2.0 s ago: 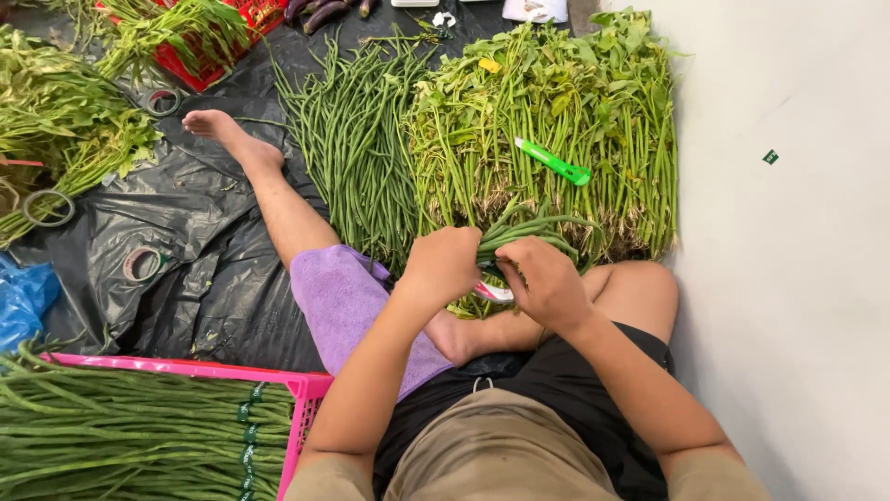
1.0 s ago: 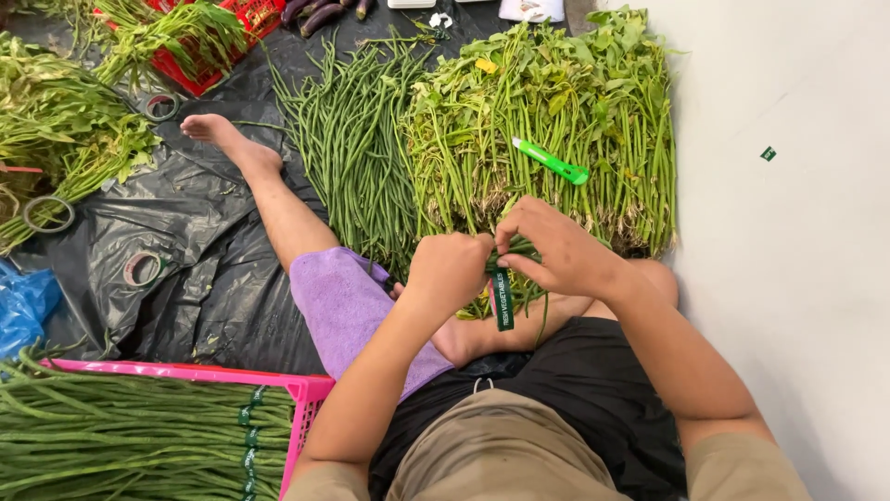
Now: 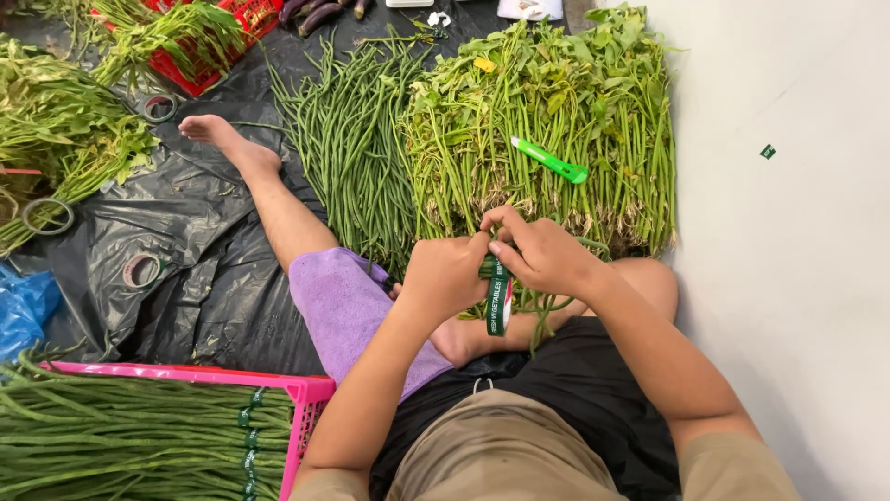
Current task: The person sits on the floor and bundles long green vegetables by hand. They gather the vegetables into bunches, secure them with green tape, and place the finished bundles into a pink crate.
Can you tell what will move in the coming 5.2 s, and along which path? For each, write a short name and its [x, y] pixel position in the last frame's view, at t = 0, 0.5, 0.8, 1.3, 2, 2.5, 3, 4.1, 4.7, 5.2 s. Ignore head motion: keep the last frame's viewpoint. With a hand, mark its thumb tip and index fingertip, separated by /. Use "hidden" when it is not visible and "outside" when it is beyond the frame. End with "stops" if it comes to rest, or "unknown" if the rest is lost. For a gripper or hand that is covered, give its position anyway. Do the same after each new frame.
bunch of long green beans: [501, 263] [510, 256] [514, 257] [510, 256] [517, 261] [525, 263] [529, 265] [505, 263] stops
roll of green printed tape: [498, 305] [490, 298] [493, 303] [498, 302] [500, 302] [499, 293] [495, 229] [461, 203] stops
left hand: [488, 267]/[477, 251] [479, 271]/[466, 255] [482, 273]/[471, 257] [481, 277]/[473, 256] [494, 245]/[486, 261] [500, 252]/[477, 267] [510, 266]/[484, 271] [487, 257]/[461, 269] [493, 263]/[466, 275] [485, 259]/[459, 276]
right hand: [496, 242]/[485, 227] [505, 283]/[494, 228] [514, 275]/[492, 236] [496, 258]/[503, 252] [505, 245]/[492, 240] [499, 229]/[489, 238] [495, 211]/[477, 206] [479, 192]/[459, 181] [481, 189]/[473, 169] [480, 184]/[475, 170]

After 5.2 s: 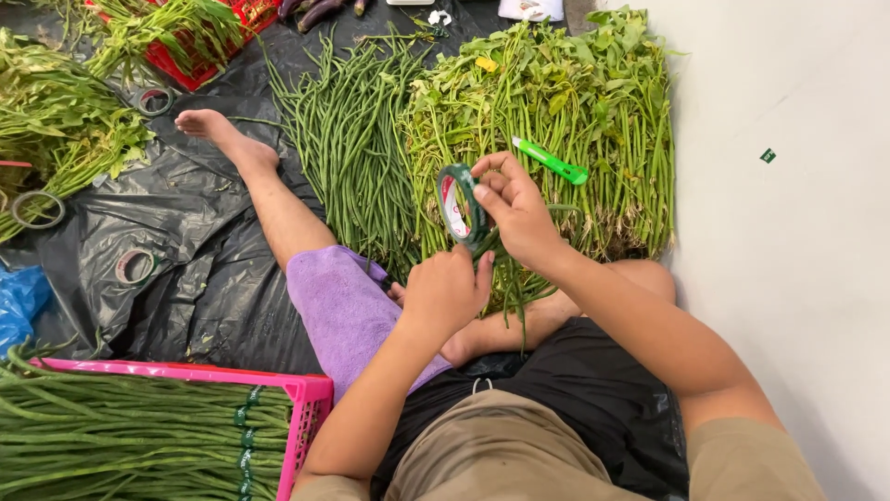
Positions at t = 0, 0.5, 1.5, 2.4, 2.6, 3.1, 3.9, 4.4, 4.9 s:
bunch of long green beans: [503, 259] [499, 257] [484, 222] [489, 229] [487, 228] [488, 229] [494, 235] [489, 254] [499, 261]
roll of green printed tape: [462, 206] [463, 204] [505, 273] [501, 289] [496, 289] [497, 293] [496, 299] [495, 314] [494, 320]
bright green utility knife: [551, 160] [551, 160] [551, 160] [556, 147] [564, 176] [537, 243] [563, 120] [530, 135] [530, 135]
left hand: [485, 259]/[459, 276] [491, 271]/[458, 258] [482, 252]/[466, 242] [475, 261]/[460, 237] [471, 262]/[457, 237] [471, 269]/[459, 239] [477, 273]/[465, 243] [482, 286]/[459, 247] [492, 298]/[468, 251]
right hand: [481, 184]/[477, 170] [488, 182]/[481, 175] [522, 308]/[529, 310] [569, 162]/[568, 153] [592, 181]/[568, 180] [581, 236]/[559, 226] [579, 149]/[585, 116] [477, 272]/[470, 232] [496, 280]/[478, 236]

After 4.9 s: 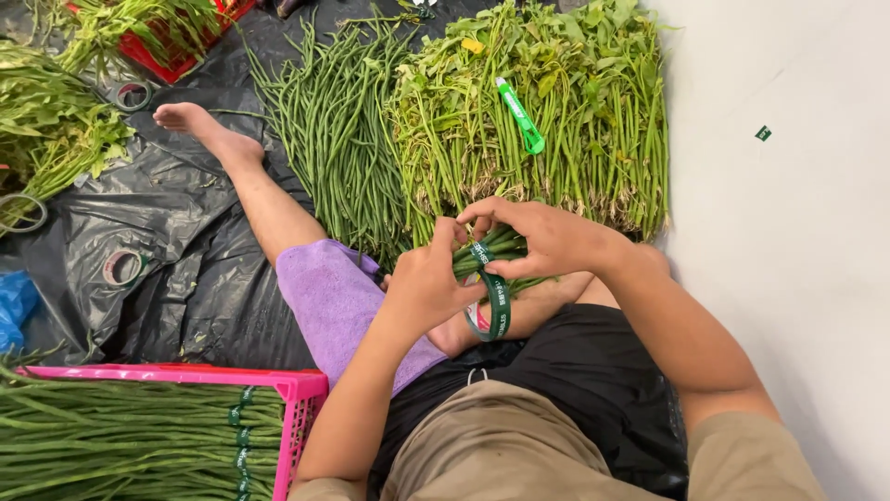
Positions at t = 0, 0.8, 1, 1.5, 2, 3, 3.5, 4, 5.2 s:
bunch of long green beans: [492, 248] [489, 244] [495, 242] [488, 239] [583, 168] [531, 189] [507, 184] [503, 195] [483, 194]
roll of green printed tape: [488, 308] [492, 307] [491, 309] [482, 298] [458, 251] [491, 151] [485, 167] stops
left hand: [486, 285]/[461, 238] [481, 282]/[459, 235] [475, 279]/[458, 234] [482, 263]/[466, 211] [454, 222]/[464, 200] [499, 164]/[525, 120] [451, 165]/[446, 178] [438, 215]/[427, 215] [440, 215]/[456, 264]
right hand: [490, 267]/[470, 222] [475, 260]/[462, 215] [497, 260]/[473, 212] [490, 255]/[488, 231] [565, 191]/[569, 186] [524, 186]/[533, 157] [540, 186]/[552, 169] [552, 197]/[563, 180] [541, 175]/[506, 154]

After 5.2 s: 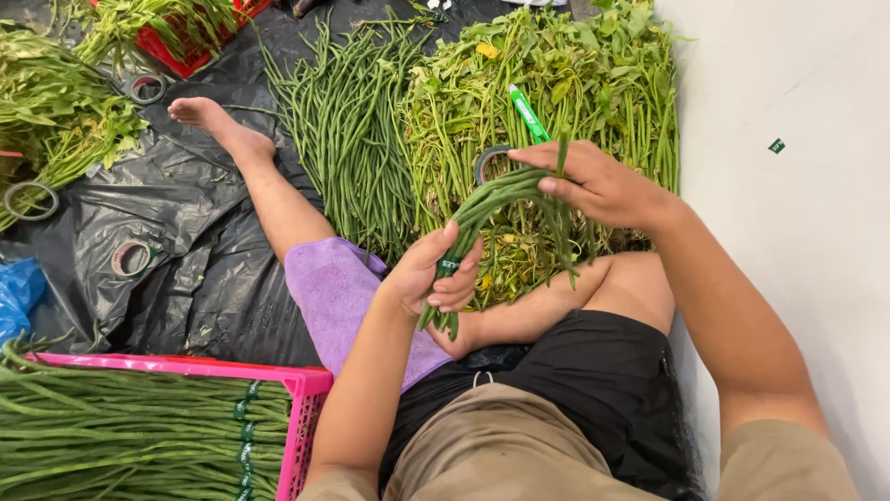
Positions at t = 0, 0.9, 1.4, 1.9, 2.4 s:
bunch of long green beans: [489, 198] [307, 233] [342, 277] [436, 263] [442, 252]
left hand: [447, 218]/[462, 266] [269, 240]/[310, 254] [316, 270]/[351, 287] [443, 287]/[458, 316] [457, 326]/[466, 305]
right hand: [548, 180]/[513, 159] [479, 16]/[470, 16] [410, 187]/[385, 171] [431, 193]/[402, 209] [440, 139]/[437, 131]

